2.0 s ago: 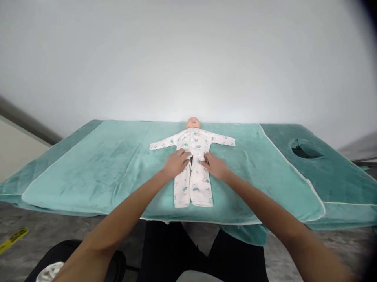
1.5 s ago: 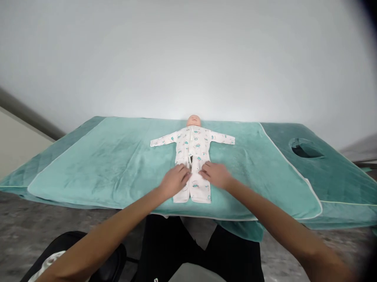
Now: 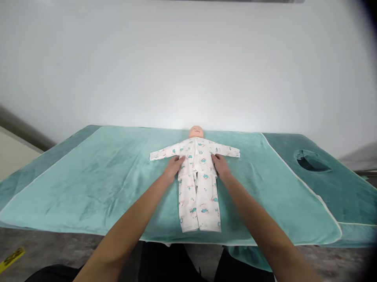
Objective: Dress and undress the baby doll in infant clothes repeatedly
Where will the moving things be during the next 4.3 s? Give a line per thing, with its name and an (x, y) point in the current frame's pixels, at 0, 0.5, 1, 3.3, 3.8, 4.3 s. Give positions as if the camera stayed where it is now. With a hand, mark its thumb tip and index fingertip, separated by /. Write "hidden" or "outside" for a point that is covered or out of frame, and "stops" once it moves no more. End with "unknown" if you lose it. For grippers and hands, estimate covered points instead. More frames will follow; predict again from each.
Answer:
cream baby shirt: hidden hidden hidden hidden (229, 195) (259, 176)
cream baby pants: hidden hidden hidden hidden (245, 194) (274, 185)
right hand: (212, 153)/(212, 153) (212, 156)/(214, 152) (222, 167)/(221, 160) (238, 164)/(236, 160) unknown

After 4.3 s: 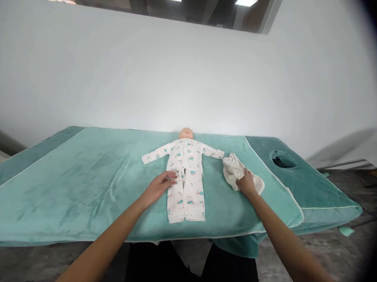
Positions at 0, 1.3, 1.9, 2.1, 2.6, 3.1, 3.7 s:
white baby shirt with teal print: (186, 154) (183, 145) (181, 139) (181, 142) (177, 137) stops
cream baby shirt: (240, 173) (217, 152) stops
cream baby pants: (252, 180) (244, 175) stops
left hand: (174, 179)/(177, 177) (181, 142)/(186, 140) (181, 142)/(186, 139) (181, 146)/(185, 145) (183, 149)/(187, 146) (182, 150)/(186, 148) (185, 152)/(186, 154)
right hand: (241, 176)/(241, 163) (187, 141)/(187, 145) (188, 138)/(190, 140) (183, 147)/(188, 150) (188, 148)/(190, 152) (188, 145)/(190, 148) (188, 156)/(191, 159)

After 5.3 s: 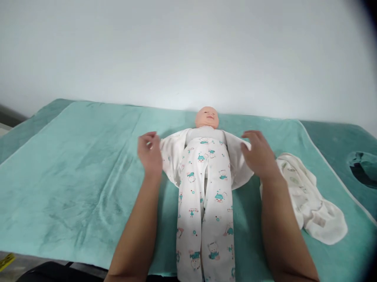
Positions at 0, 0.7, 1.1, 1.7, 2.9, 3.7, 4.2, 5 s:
baby doll: (206, 157) (206, 157) (204, 160) (207, 159) (210, 161) (200, 156) (191, 158) (199, 166)
white baby shirt with teal print: (175, 155) (176, 154) (177, 154) (178, 157) (235, 157) (234, 159) (227, 158) (236, 168)
white baby pants with teal print: (206, 210) (206, 210) (206, 210) (206, 210) (206, 210) (206, 210) (206, 210) (197, 211)
left hand: (160, 139)/(160, 138) (171, 141)/(172, 134) (163, 142)/(165, 137) (162, 141)/(166, 138) (222, 144)/(226, 135) (228, 146)/(228, 139) (219, 138)/(217, 129) (186, 161)/(186, 146)
right hand: (240, 144)/(237, 139) (179, 143)/(180, 136) (186, 143)/(186, 131) (184, 139)/(178, 135) (260, 153)/(260, 149) (265, 151)/(261, 151) (275, 149)/(271, 149) (208, 167)/(212, 149)

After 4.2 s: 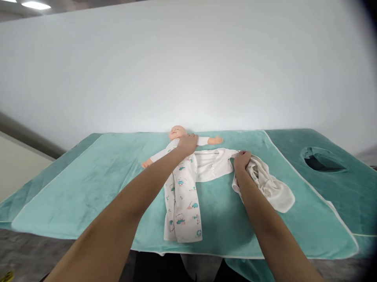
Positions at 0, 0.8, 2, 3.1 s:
white baby pants with teal print: (183, 200) (184, 197) (185, 210) (186, 210)
left hand: (197, 145)/(196, 141) (176, 161)/(176, 153) (171, 184)/(172, 180) (171, 191)/(171, 190)
right hand: (242, 151)/(240, 151) (188, 162)/(192, 152) (193, 181)/(200, 184) (195, 192)/(198, 191)

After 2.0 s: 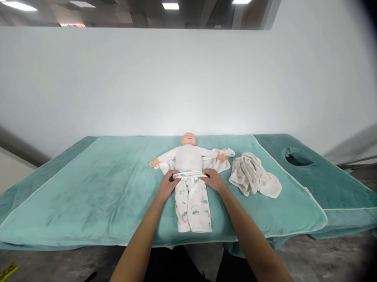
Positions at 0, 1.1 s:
left hand: (179, 178)/(180, 175) (179, 185)/(178, 185)
right hand: (198, 176)/(204, 179) (201, 184)/(203, 184)

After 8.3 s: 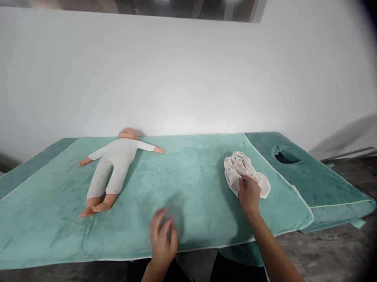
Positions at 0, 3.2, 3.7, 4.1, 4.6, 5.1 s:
cream baby shirt: (244, 173) (180, 173) (176, 171) (180, 167) (195, 184) (194, 178)
left hand: (175, 223)/(175, 210) (176, 165)/(176, 161) (165, 156)/(159, 157) (130, 143)/(127, 137) (181, 169)/(180, 168) (152, 173)/(146, 177)

